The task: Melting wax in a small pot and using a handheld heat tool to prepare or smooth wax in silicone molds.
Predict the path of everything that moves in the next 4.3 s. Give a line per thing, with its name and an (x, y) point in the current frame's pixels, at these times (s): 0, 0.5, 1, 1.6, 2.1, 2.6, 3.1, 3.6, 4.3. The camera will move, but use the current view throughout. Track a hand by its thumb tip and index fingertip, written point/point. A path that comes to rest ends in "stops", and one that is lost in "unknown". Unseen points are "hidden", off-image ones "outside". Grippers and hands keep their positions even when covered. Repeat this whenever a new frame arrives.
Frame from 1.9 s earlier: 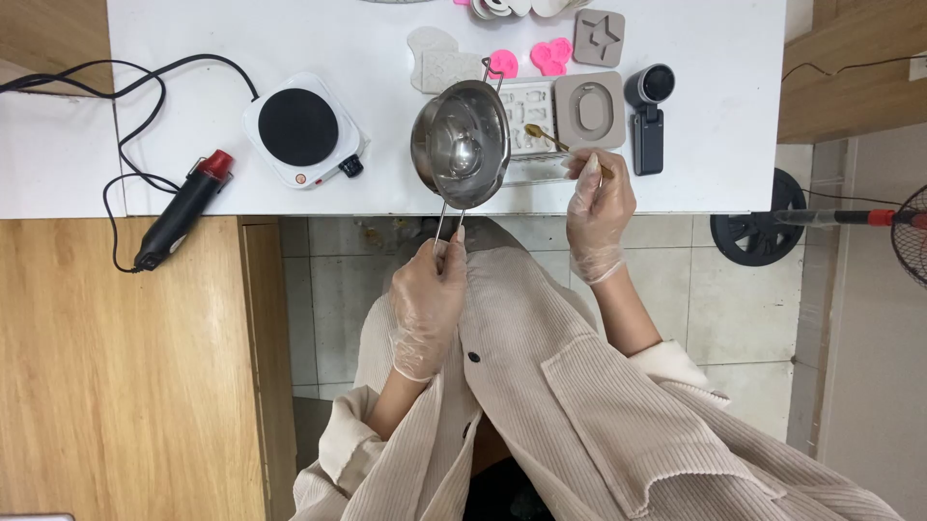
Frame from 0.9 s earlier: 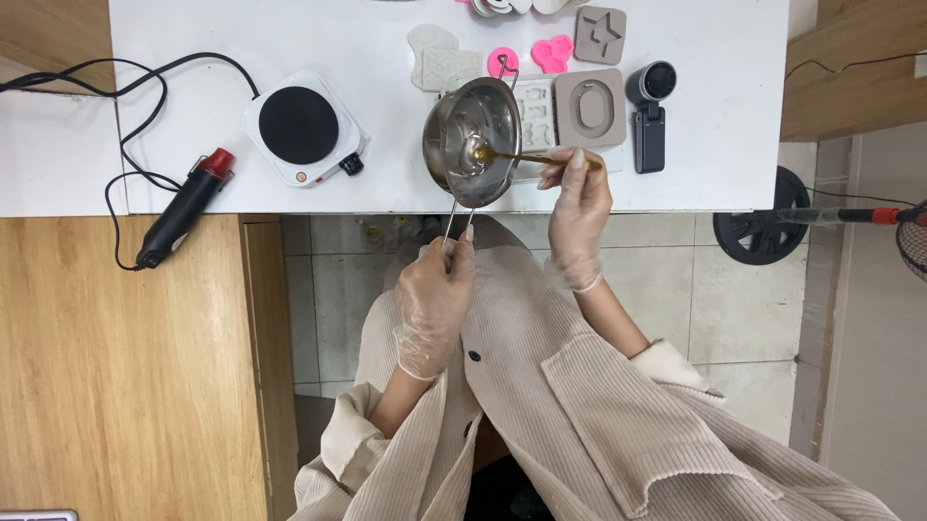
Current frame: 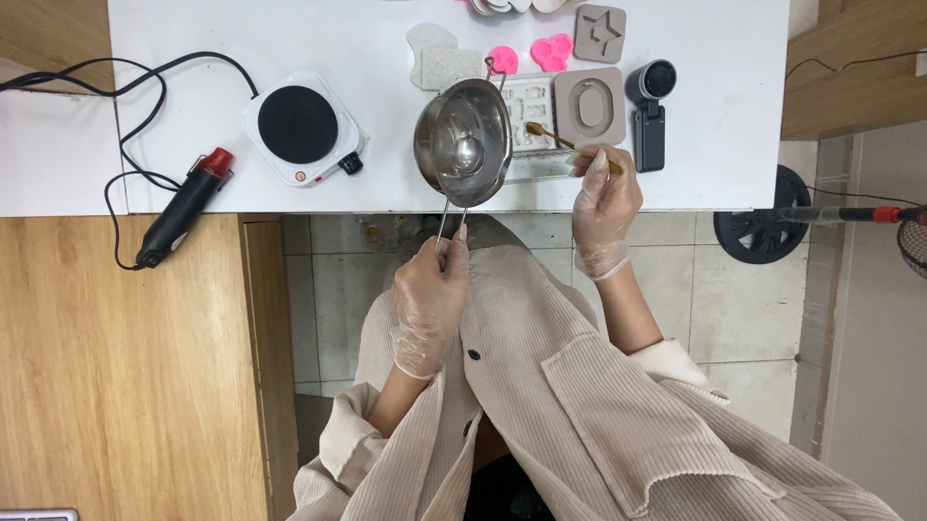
stainless steel melting pot: (463, 143) (461, 142) (463, 143) (436, 150) (446, 154) (455, 150) (459, 143) (452, 138) (449, 139)
long gold spoon: (574, 148) (562, 147) (558, 161) (503, 159) (510, 164) (510, 171) (544, 158) (579, 151) (577, 156)
left hand: (461, 237)/(452, 261) (459, 236)/(451, 262) (459, 238)/(451, 262) (434, 253)/(427, 273) (443, 253)/(432, 277) (450, 248)/(440, 268) (455, 239)/(445, 265) stops
right hand: (597, 154)/(587, 153) (582, 161)/(578, 162) (607, 161)/(580, 161) (542, 184)/(527, 173) (547, 168)/(528, 164) (550, 165)/(527, 168) (591, 155)/(566, 155) (626, 151)/(602, 151) (608, 162)/(592, 158)

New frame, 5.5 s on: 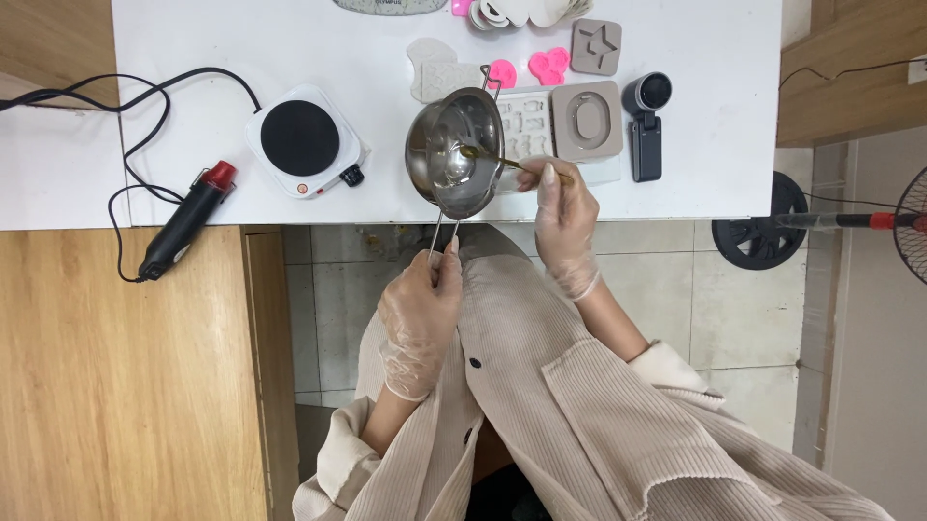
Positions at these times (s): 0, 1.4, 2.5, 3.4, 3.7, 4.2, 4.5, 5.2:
long gold spoon: (517, 165) (573, 148) (584, 148) (517, 170) (560, 155) (578, 152) (573, 154) (567, 157)
right hand: (546, 168)/(531, 165) (615, 146)/(593, 147) (633, 148)/(607, 149) (561, 160)/(538, 165) (607, 151)/(581, 152) (619, 151)/(596, 152) (606, 157)/(589, 155) (593, 161)/(582, 159)

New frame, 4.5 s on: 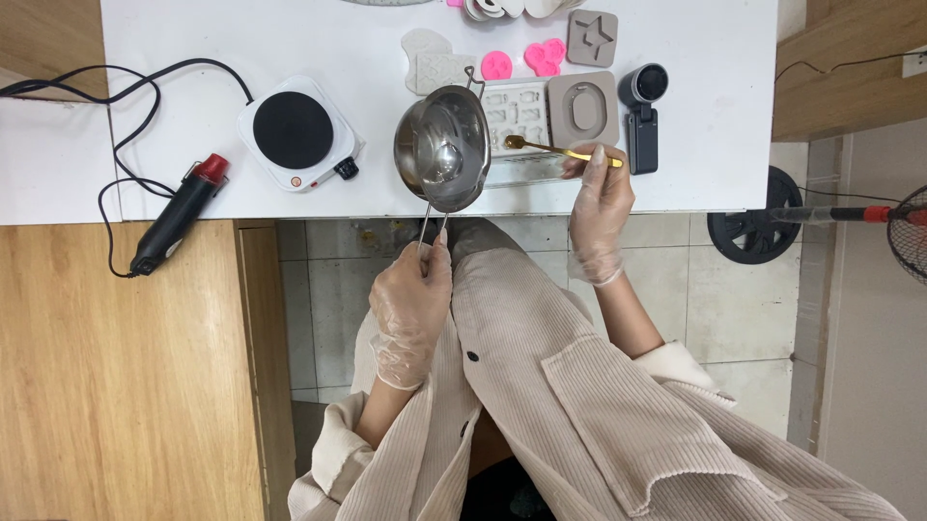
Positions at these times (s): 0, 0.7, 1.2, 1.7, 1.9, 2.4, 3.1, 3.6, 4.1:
long gold spoon: (565, 152) (559, 155) (548, 151) stops
right hand: (598, 154)/(581, 152) (585, 159)/(575, 157) (571, 158)/(563, 157) (567, 160)/(560, 155) (572, 159)/(564, 153) (563, 161)/(555, 159) stops

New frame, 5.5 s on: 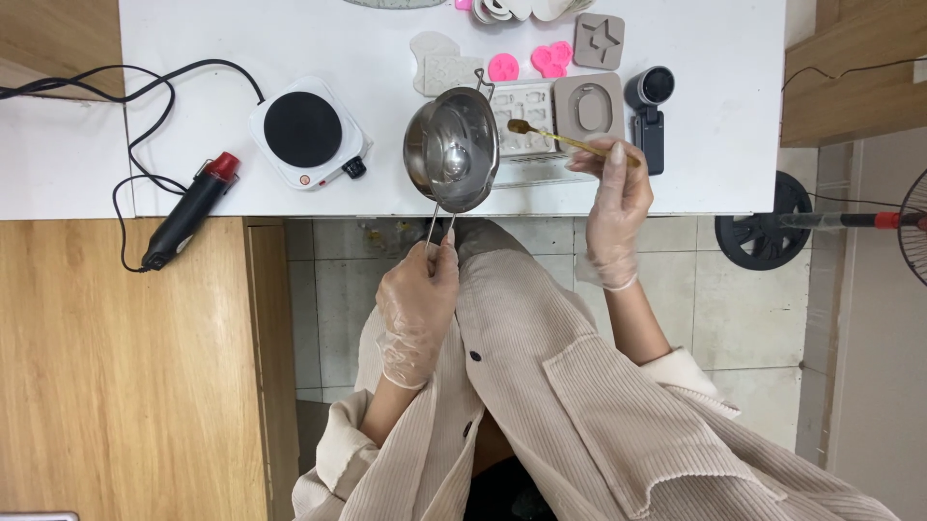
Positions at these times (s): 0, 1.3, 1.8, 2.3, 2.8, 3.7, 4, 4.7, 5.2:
stainless steel melting pot: (452, 151) (499, 143) (481, 136) (480, 136) (479, 136) (498, 136) (503, 134) (479, 133) (479, 136)
long gold spoon: (574, 143) (553, 157) (607, 144) (603, 145) (592, 148) (553, 150) (559, 151) (609, 129) (613, 127)
left hand: (449, 242)/(440, 270) (481, 239)/(470, 263) (472, 230)/(461, 255) (470, 231)/(459, 255) (469, 231)/(457, 257) (482, 233)/(467, 259) (487, 232)/(470, 260) (466, 230)/(454, 253) (467, 230)/(455, 258)
right hand: (620, 152)/(595, 145) (601, 148)/(574, 153) (657, 142)/(632, 142) (638, 149)/(620, 147) (622, 154)/(606, 154) (599, 141)/(574, 146) (606, 137)/(579, 145) (658, 124)/(632, 127) (656, 125)/(631, 126)

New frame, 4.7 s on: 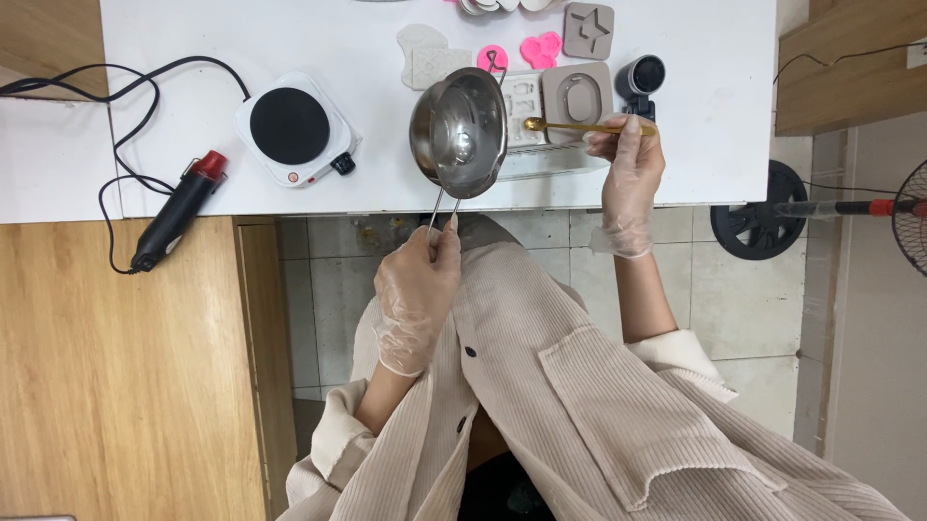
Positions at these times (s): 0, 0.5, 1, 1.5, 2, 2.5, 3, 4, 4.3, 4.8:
long gold spoon: (589, 127) (592, 125) (570, 132) (592, 129) (532, 148) (555, 140) (590, 134) (571, 144) stops
right hand: (636, 121)/(611, 124) (634, 121)/(610, 123) (596, 137)/(586, 142) (640, 127)/(614, 128) (573, 138)/(552, 144) (605, 128)/(577, 136) (635, 128)/(611, 132) (596, 146)/(586, 146) stops

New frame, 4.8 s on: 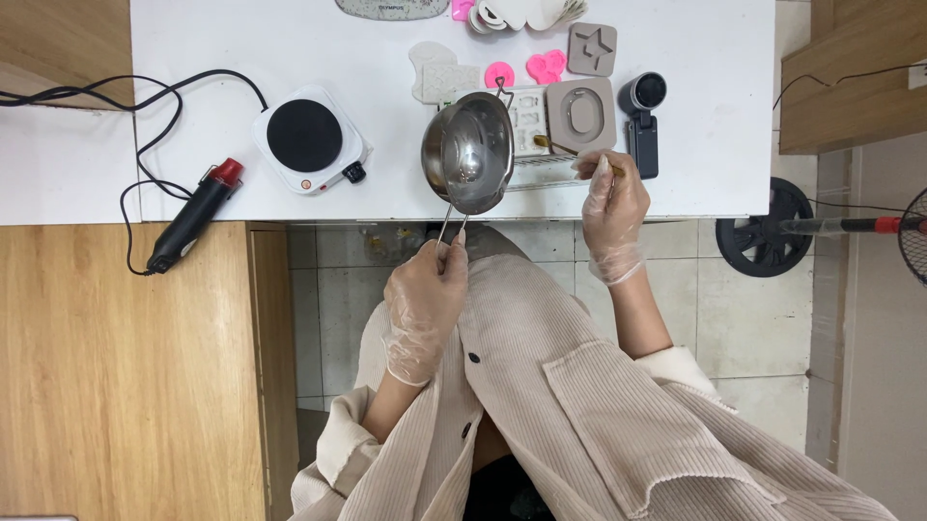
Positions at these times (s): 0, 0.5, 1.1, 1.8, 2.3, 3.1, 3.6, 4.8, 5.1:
stainless steel melting pot: (468, 153) (496, 149) (499, 149) (464, 149) stops
long gold spoon: (578, 155) (562, 156) (550, 163) (600, 143) (590, 149) (574, 156) (567, 155) (572, 149) (576, 147)
left hand: (458, 245)/(449, 267) (482, 238)/(464, 266) (483, 239)/(467, 267) (459, 239)/(448, 264) stops
right hand: (602, 160)/(592, 160) (600, 157)/(578, 157) (598, 149)/(571, 159) (643, 140)/(620, 143) (621, 147)/(603, 151) (598, 157)/(587, 160) (588, 163)/(581, 165) (589, 159)/(582, 160) (595, 155)/(586, 156)

